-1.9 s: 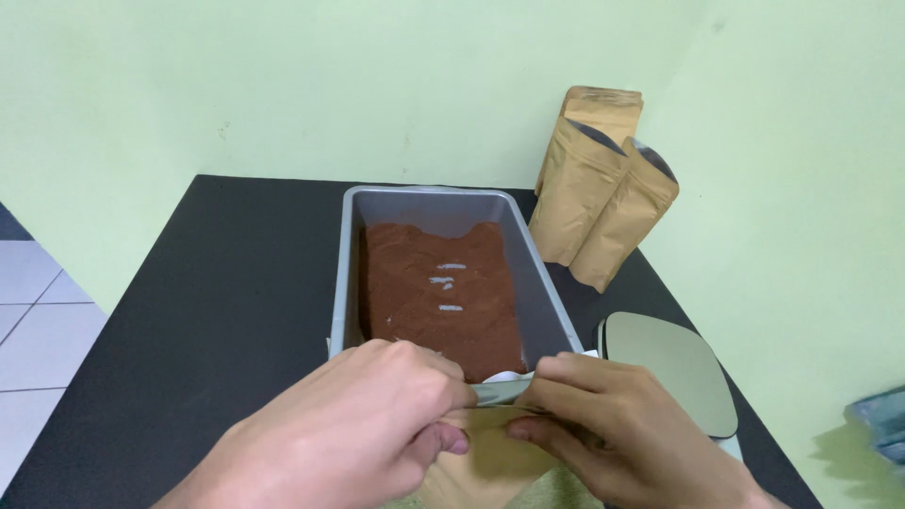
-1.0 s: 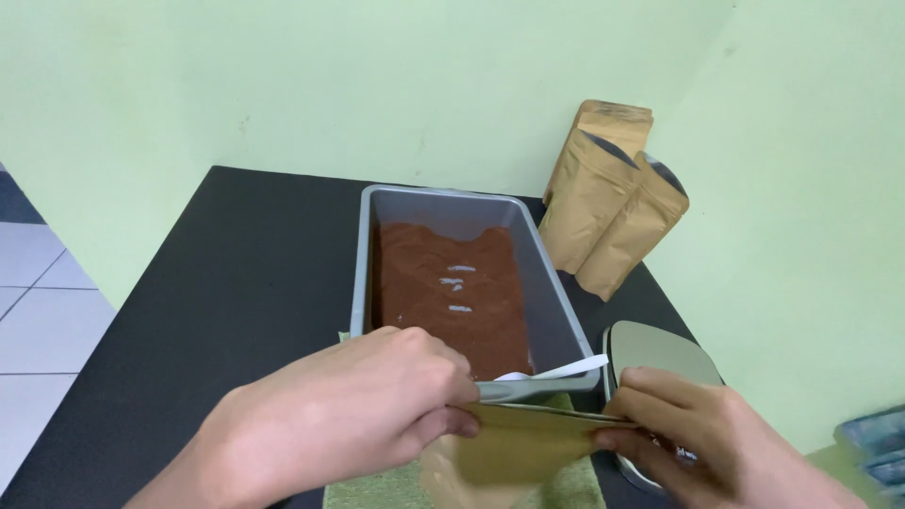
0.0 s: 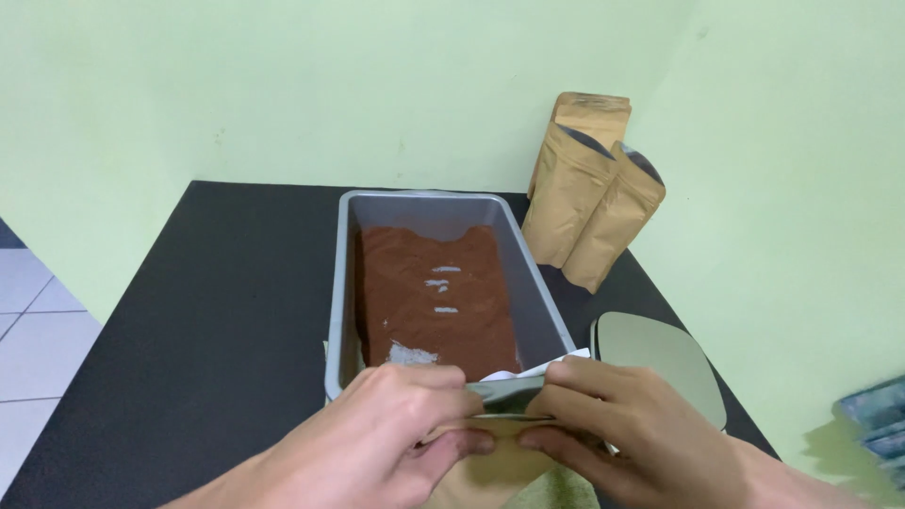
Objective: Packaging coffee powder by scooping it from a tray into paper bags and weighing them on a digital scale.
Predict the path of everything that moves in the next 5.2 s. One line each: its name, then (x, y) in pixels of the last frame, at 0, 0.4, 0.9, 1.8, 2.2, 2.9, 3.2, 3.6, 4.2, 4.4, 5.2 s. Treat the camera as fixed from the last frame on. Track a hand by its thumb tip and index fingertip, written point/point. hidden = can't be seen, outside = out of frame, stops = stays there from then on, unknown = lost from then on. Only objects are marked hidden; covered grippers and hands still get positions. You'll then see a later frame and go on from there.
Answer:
sealed kraft paper pouch: (489, 469) (460, 478) (178, 215) (233, 189) stops
open kraft paper pouch: (567, 195) (567, 195) (562, 193) (513, 111) (391, 119) (314, 88) (346, 96) (352, 102) (371, 133) (376, 134) (393, 155)
white plastic spoon: (530, 372) (530, 372) (530, 372) (530, 372) (530, 372) (481, 249) (431, 237) (433, 277) (402, 274) (443, 241) (475, 256)
left hand: (485, 436)/(448, 452) (399, 470)/(394, 468) (111, 162)/(103, 146) (555, 221)/(442, 33) (431, 149)/(309, 43) (367, 102)/(182, 28) (387, 129)/(251, 46) (394, 136)/(256, 48) (409, 151)/(298, 76) (413, 156)/(310, 81) (427, 179)/(336, 95)
right hand: (527, 435)/(548, 434) (557, 449)/(572, 446) (583, 129)/(597, 123) (523, 54)/(573, 77) (504, 184)/(520, 169) (509, 248)/(511, 248) (455, 241)/(441, 239) (479, 259)/(445, 263) (440, 268)/(425, 262) (469, 239)/(470, 240) (488, 209)/(489, 225)

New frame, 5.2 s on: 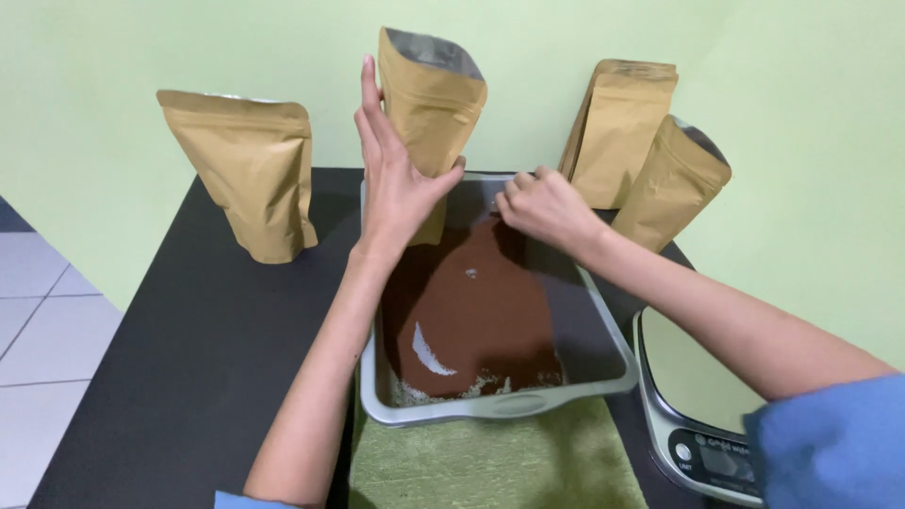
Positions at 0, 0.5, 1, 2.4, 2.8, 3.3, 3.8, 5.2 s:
open kraft paper pouch: (427, 134) (441, 130) (426, 119) (417, 106) (416, 114) (451, 160) (478, 191) (357, 193)
white plastic spoon: (509, 243) (537, 257) (463, 248) (437, 273) (462, 265) (600, 166) (571, 123) (654, 201)
left hand: (464, 161)/(366, 64) (468, 171)/(383, 56) (464, 146)/(353, 53) (453, 136)/(334, 29) (448, 134)/(333, 33) (480, 178)/(395, 68) (497, 219)/(468, 91) (376, 174)/(365, 167)
right hand: (525, 192)/(526, 210) (556, 237)/(557, 252) (477, 225)/(487, 239) (464, 265)/(462, 279) (491, 252)/(494, 273) (631, 164)/(622, 185) (599, 113)/(594, 140) (657, 225)/(632, 222)

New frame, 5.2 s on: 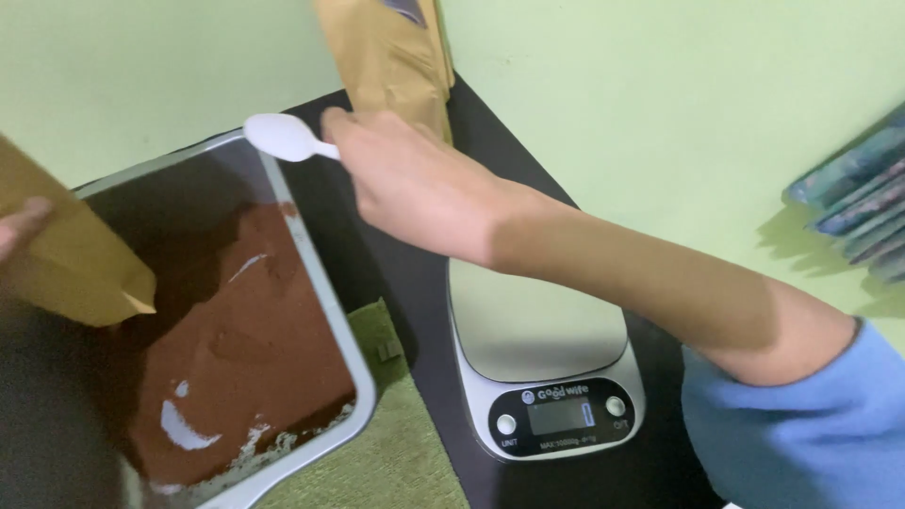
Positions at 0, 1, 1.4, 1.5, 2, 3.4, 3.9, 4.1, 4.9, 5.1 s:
open kraft paper pouch: (50, 233) outside outside outside outside outside outside outside outside outside
white plastic spoon: (317, 146) (300, 235) (295, 214) (313, 195) (313, 259) (186, 213) (258, 231) (232, 260) (205, 184) (149, 95)
left hand: (54, 200)/(52, 190) outside outside outside (12, 188)/outside (39, 176)/outside outside outside outside (36, 208)/outside
right hand: (390, 160)/(355, 169) (363, 267)/(316, 208) (364, 255)/(311, 202) (385, 248)/(325, 189) (375, 281)/(327, 250) (265, 216)/(232, 218) (284, 235)/(290, 233) (253, 250)/(258, 259) (221, 158)/(256, 189) (166, 70)/(209, 112)

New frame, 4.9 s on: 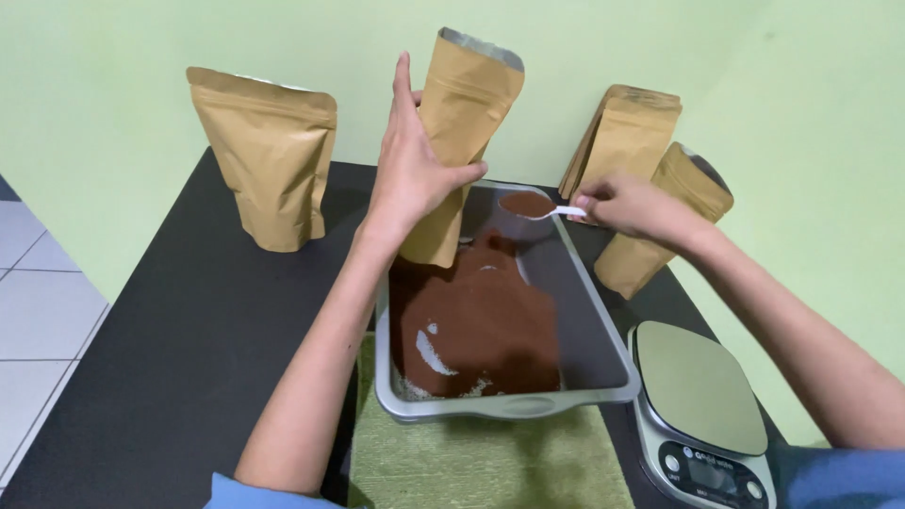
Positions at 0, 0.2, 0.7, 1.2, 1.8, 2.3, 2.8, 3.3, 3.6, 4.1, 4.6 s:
open kraft paper pouch: (457, 143) (464, 158) (493, 180) (466, 150) (474, 128) (447, 116) (466, 175) (480, 188) (458, 159) (463, 135) (463, 132)
white plastic spoon: (557, 209) (597, 159) (563, 110) (575, 191) (455, 290) (510, 280) (603, 170) (544, 115) (613, 96) (486, 267) (461, 275)
left hand: (489, 167)/(397, 54) (492, 183)/(435, 94) (520, 208)/(479, 115) (491, 176)/(432, 93) (496, 157)/(429, 68) (480, 136)/(399, 50) (491, 198)/(444, 120) (506, 213)/(467, 131) (486, 181)/(431, 104) (488, 160)/(424, 75) (486, 156)/(425, 73)
right hand: (579, 200)/(594, 225) (627, 155)/(622, 180) (617, 102)/(591, 113) (627, 215)/(617, 209) (485, 290)/(477, 298) (539, 272)/(543, 291) (643, 169)/(632, 193) (598, 110)/(580, 120) (661, 125)/(648, 119) (514, 275)/(513, 279) (476, 265)/(478, 287)

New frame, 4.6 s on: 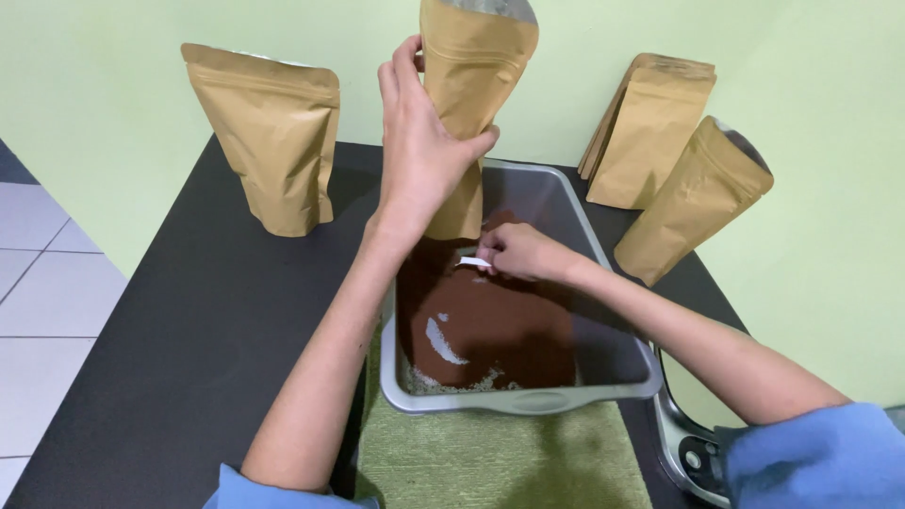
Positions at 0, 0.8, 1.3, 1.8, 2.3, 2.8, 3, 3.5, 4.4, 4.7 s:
open kraft paper pouch: (468, 107) (491, 181) (484, 163) (469, 79) (475, 81) (453, 89) (457, 116) (482, 164) (476, 118) (479, 115)
white plastic spoon: (470, 260) (641, 110) (586, 74) (520, 232) (462, 251) (504, 259) (554, 233) (636, 95) (554, 317) (483, 301)
left hand: (494, 134)/(426, 43) (518, 211)/(477, 121) (515, 187)/(463, 96) (496, 109)/(415, 10) (501, 115)/(419, 10) (483, 118)/(403, 21) (485, 142)/(417, 53) (507, 191)/(473, 101) (503, 146)/(437, 54) (504, 145)/(437, 51)
right hand: (485, 251)/(487, 273) (672, 109)/(674, 142) (650, 84)/(636, 83) (547, 239)/(541, 236) (465, 241)/(459, 253) (525, 244)/(529, 269) (585, 219)/(594, 244) (657, 96)/(679, 124) (575, 312)/(577, 312) (508, 299)/(508, 311)

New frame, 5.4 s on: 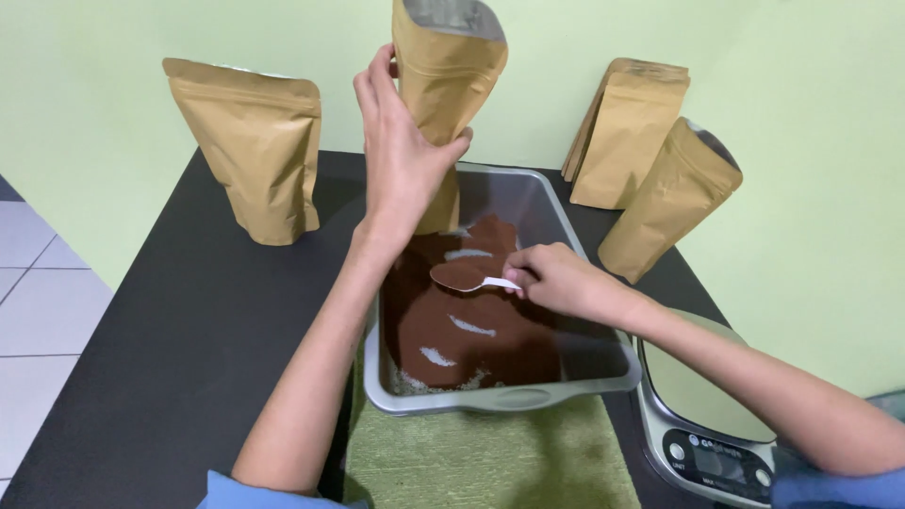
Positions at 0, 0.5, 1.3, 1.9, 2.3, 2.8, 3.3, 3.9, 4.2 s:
open kraft paper pouch: (441, 109) (462, 165) (451, 122) (450, 99) (454, 104) (455, 130) (475, 163) (465, 148) (459, 114)
white plastic spoon: (488, 281) (609, 160) (568, 204) (454, 261) (443, 289) (499, 278) (603, 119) (618, 90) (528, 257)
left hand: (469, 138)/(398, 51) (485, 190)/(443, 109) (478, 148)/(414, 65) (476, 128)/(397, 36) (478, 129)/(404, 41) (477, 156)/(420, 73) (491, 195)/(464, 104) (489, 174)/(439, 88) (481, 140)/(413, 50)
right hand: (519, 274)/(518, 297) (644, 157)/(662, 191) (633, 228)/(622, 226) (478, 264)/(473, 269) (473, 281)/(471, 292) (527, 266)/(531, 292) (635, 122)/(648, 153) (688, 121)/(662, 111) (561, 259)/(553, 259)

